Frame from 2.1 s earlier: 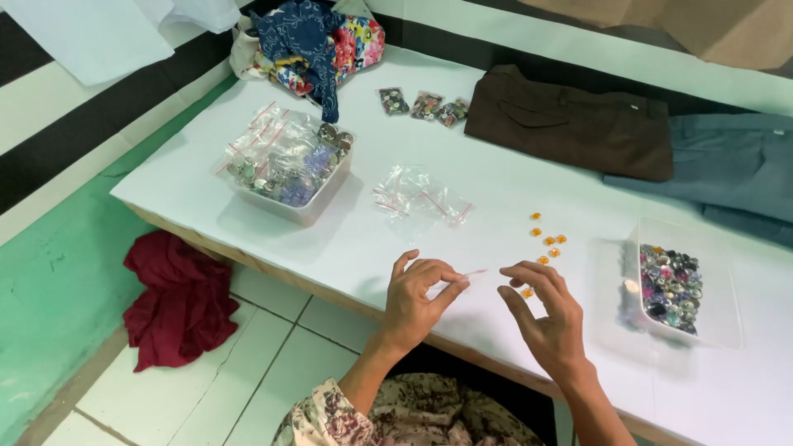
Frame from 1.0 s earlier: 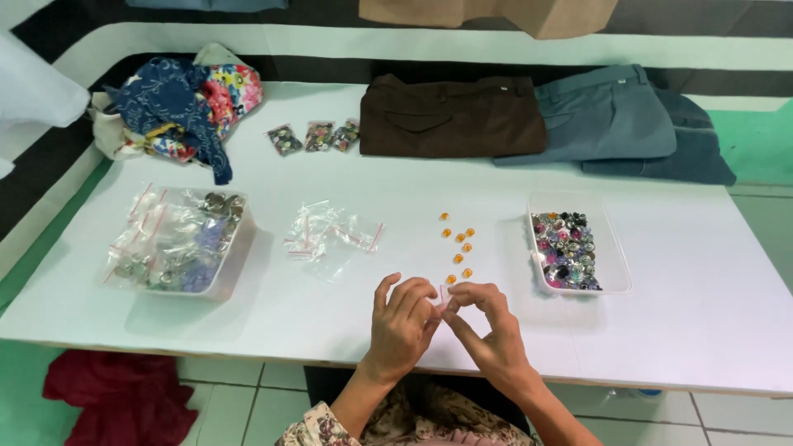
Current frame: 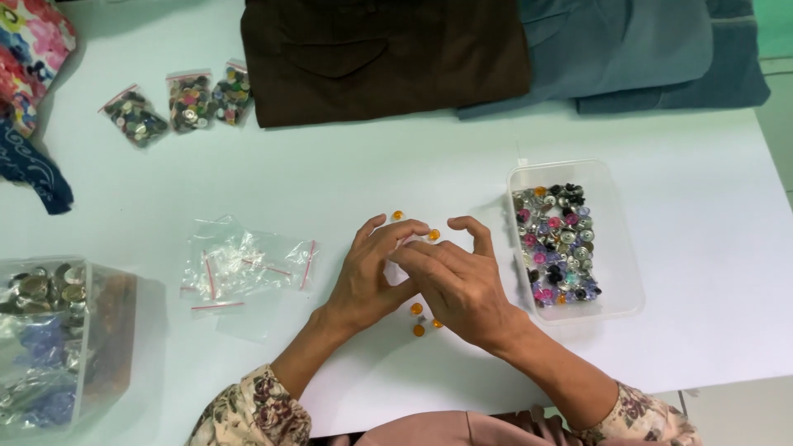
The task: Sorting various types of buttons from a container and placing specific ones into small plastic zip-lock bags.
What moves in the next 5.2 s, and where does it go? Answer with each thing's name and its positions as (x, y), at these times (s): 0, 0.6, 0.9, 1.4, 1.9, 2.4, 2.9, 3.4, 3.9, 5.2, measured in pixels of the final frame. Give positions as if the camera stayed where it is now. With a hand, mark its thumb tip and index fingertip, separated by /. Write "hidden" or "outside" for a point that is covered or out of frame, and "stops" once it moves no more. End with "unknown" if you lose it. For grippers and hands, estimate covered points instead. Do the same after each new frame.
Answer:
small clear zip-lock bag with red seal: (399, 263) (365, 238) (370, 241) (377, 243) (374, 240) (381, 243) (385, 250) (392, 251) stops
left hand: (434, 278)/(424, 232) (390, 250)/(371, 209) (391, 252)/(375, 211) (396, 255)/(379, 212) (393, 254)/(375, 210) (397, 256)/(380, 214) (403, 263)/(387, 221) (409, 268)/(396, 224) stops
right hand: (411, 256)/(394, 254) (411, 230)/(399, 216) (404, 226)/(396, 223) (392, 239)/(377, 235) (408, 248)/(409, 241) (409, 237)/(400, 227) (439, 232)/(428, 218) (434, 240)/(431, 237) (428, 241)/(419, 234) (435, 256)/(431, 253)

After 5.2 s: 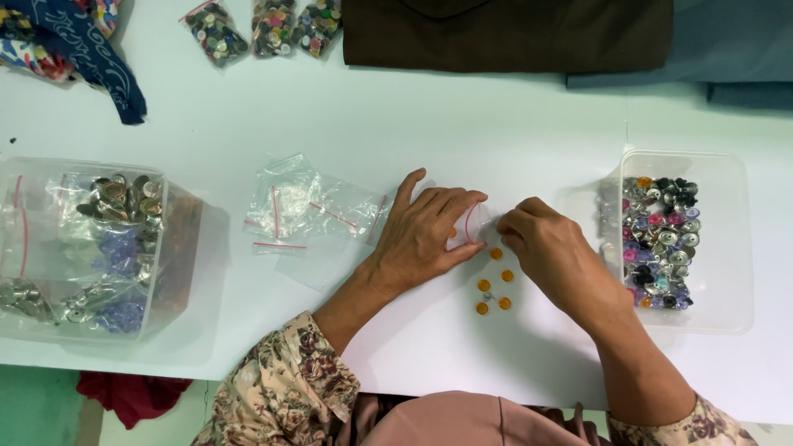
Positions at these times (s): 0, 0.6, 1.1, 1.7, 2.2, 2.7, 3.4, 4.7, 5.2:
small clear zip-lock bag with red seal: (471, 224) (472, 226) (471, 226) (473, 228) (479, 237) (489, 246) (492, 257) (493, 252) (487, 247)
orange button: (496, 254) (496, 254) (496, 255) (509, 242) hidden hidden hidden hidden hidden
left hand: (482, 244)/(480, 195) (483, 242)/(479, 196) (480, 241)/(477, 197) (482, 245)/(479, 200) (498, 257)/(491, 207) (499, 266)/(499, 214) (502, 277)/(502, 231) (503, 275)/(504, 223) (498, 270)/(499, 219)
right hand: (511, 233)/(505, 229) (503, 234)/(498, 226) (501, 256)/(494, 246) (507, 248)/(500, 237) (507, 247)/(504, 232) (508, 281)/(506, 271) (520, 279)/(521, 268) (510, 288)/(507, 282) (486, 293)/(477, 286)

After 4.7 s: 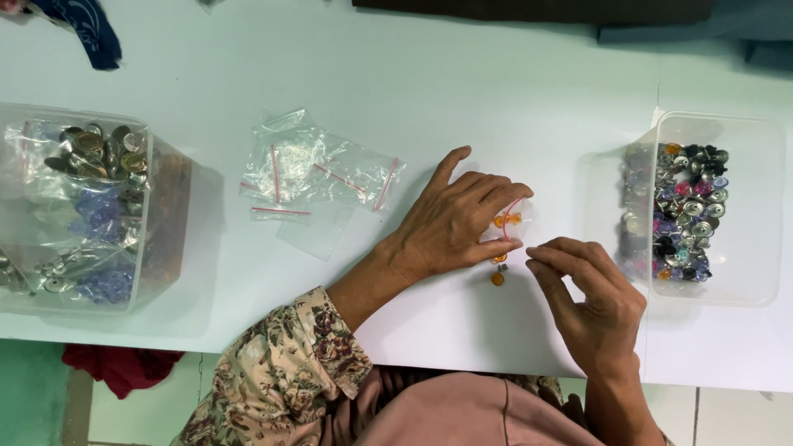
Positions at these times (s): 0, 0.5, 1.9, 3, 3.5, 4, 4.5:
small clear zip-lock bag with red seal: (511, 222) (505, 216) (509, 193) (510, 215) (515, 218) (516, 221) (495, 198)
left hand: (520, 246)/(525, 190) (515, 241)/(519, 186) (535, 225)/(529, 159) (540, 245)/(539, 184) (540, 249)/(542, 187) (543, 255)/(550, 189) (488, 166)/(533, 150)
right hand: (532, 259)/(530, 253) (504, 265)/(495, 257) (492, 287)/(487, 267) (509, 295)/(503, 280) (530, 282)/(521, 272) (565, 227)/(568, 211) (517, 195)/(552, 131)

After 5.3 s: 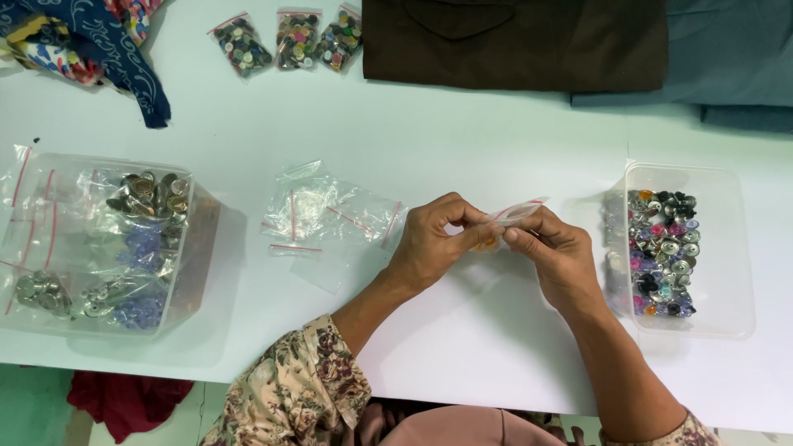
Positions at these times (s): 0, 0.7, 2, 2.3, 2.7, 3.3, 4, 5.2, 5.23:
right hand: (503, 231)/(503, 227) (503, 231)/(505, 227) (496, 224)/(497, 222) (512, 218)/(510, 219) (519, 213)/(517, 213) (512, 220)/(512, 218) (486, 244)/(490, 236) (471, 258)/(470, 253) (478, 251)/(476, 248)

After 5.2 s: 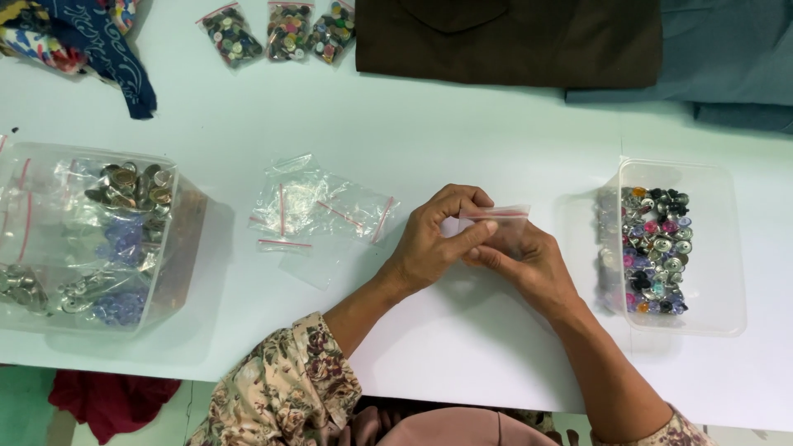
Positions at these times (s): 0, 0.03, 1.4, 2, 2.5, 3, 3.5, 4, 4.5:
small clear zip-lock bag with red seal: (494, 229) (494, 230) (502, 228) (499, 228) (500, 220) (485, 232) (497, 230) (498, 218) (294, 266)
left hand: (491, 227)/(484, 227) (491, 227)/(484, 227) (499, 232)/(493, 230) (502, 228)/(495, 226) (503, 226)/(493, 222) (504, 239)/(502, 223) (490, 227)/(484, 221) (481, 220)/(482, 214) (234, 261)/(237, 247)
right hand: (466, 257)/(464, 253) (472, 251)/(470, 247) (481, 241)/(482, 232) (457, 253)/(467, 237) (502, 233)/(504, 221) (514, 228)/(512, 224) (523, 222)/(522, 216) (501, 220)/(493, 212) (321, 251)/(324, 249)

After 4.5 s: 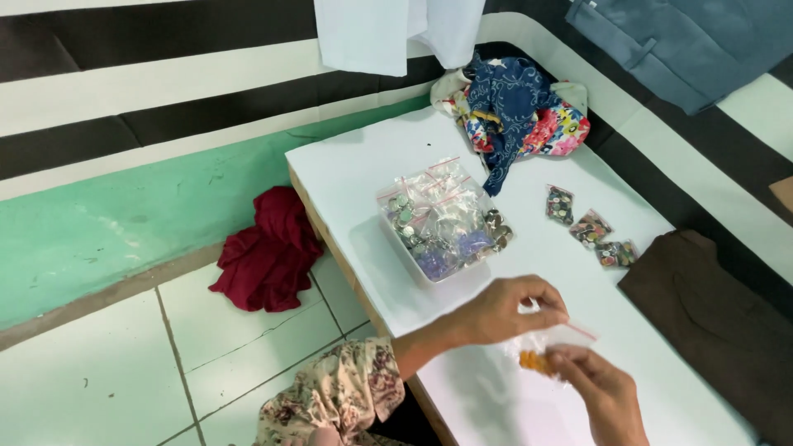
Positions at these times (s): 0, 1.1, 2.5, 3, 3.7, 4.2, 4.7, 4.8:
left hand: (560, 319)/(560, 313) (526, 236)/(540, 235) outside outside outside outside outside outside
right hand: (555, 356)/(547, 356) (735, 335)/(728, 317) outside outside outside outside outside outside

